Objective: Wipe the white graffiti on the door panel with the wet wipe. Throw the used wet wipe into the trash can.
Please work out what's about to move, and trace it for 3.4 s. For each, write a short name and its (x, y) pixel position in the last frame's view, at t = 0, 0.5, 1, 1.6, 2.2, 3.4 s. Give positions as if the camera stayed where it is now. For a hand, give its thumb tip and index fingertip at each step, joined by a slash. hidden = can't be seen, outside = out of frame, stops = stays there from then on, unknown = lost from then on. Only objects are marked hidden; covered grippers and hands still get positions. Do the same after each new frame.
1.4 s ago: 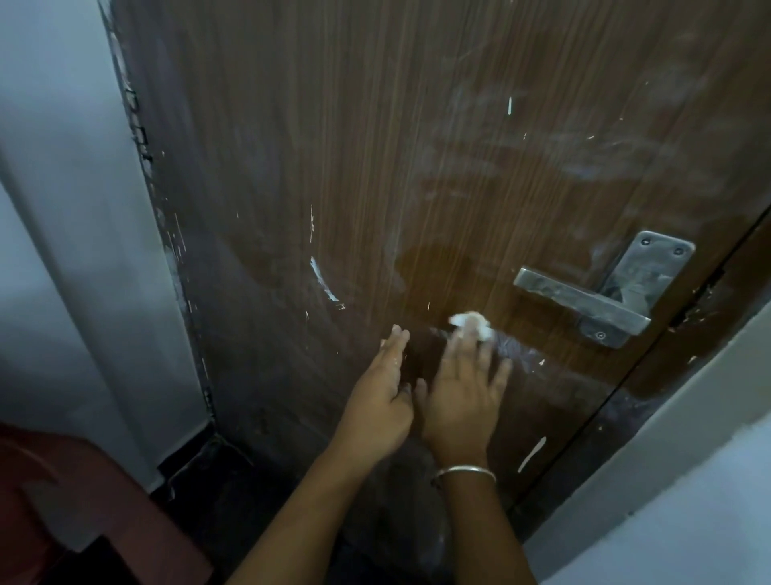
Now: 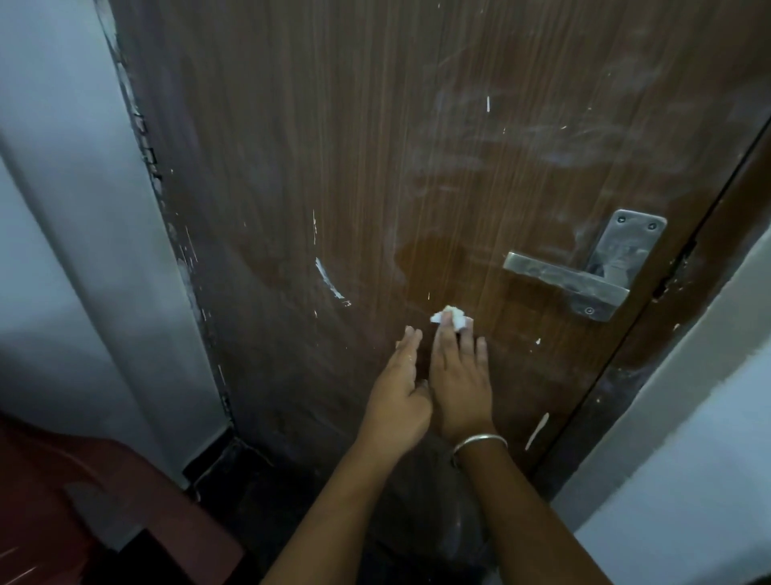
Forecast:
crumpled white wet wipe: (451, 318) (474, 346) (398, 262) (596, 110) (634, 154) outside
left hand: (424, 383)/(417, 325) (411, 373)/(407, 313) (408, 314)/(401, 242) (401, 276)/(403, 198) (488, 273)/(498, 186) outside
right hand: (423, 374)/(438, 320) (455, 427)/(466, 366) (393, 310)/(375, 261) (504, 215)/(577, 124) (542, 199)/(603, 143) outside

